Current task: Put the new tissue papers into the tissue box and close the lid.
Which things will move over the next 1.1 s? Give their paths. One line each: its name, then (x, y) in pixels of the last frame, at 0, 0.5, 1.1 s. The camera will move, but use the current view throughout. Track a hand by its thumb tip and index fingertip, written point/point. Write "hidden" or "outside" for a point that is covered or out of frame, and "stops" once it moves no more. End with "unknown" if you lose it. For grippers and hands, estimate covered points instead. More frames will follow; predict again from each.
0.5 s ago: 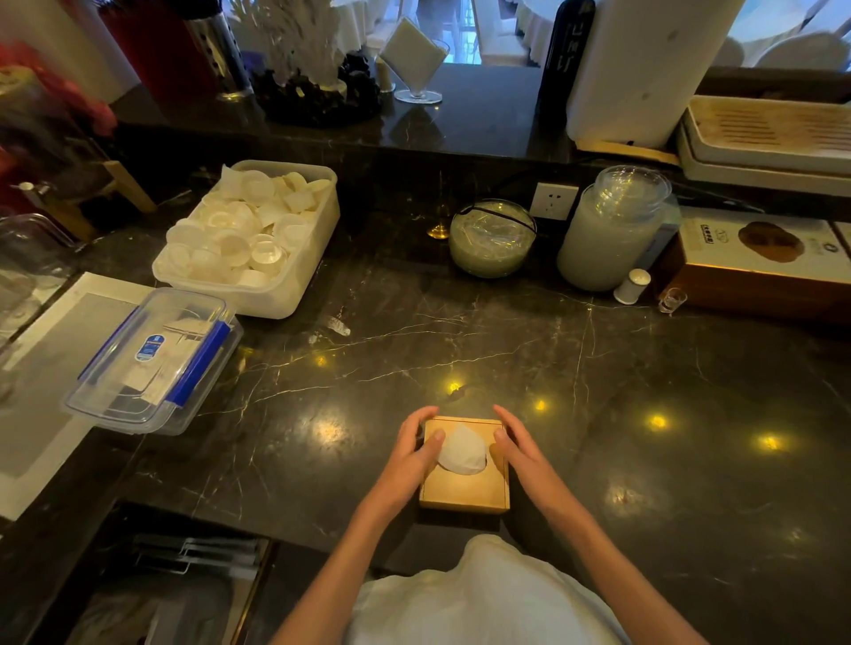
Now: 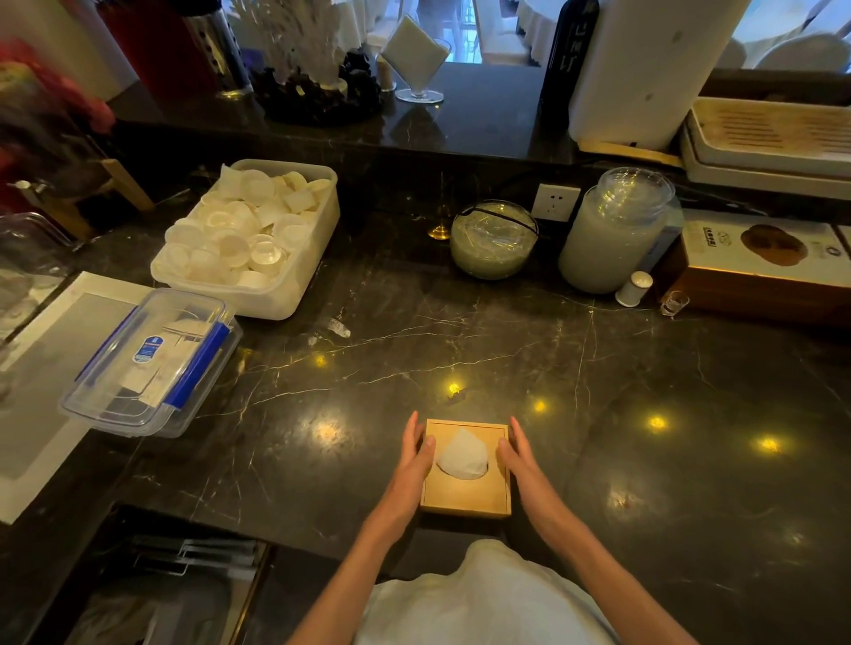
square wooden tissue box: (467, 468) (480, 414) (496, 338)
left hand: (434, 434)/(417, 409) (446, 382)/(452, 370) (475, 298)/(478, 309)
right hand: (500, 438)/(509, 416) (536, 392)/(502, 388) (546, 316)/(522, 323)

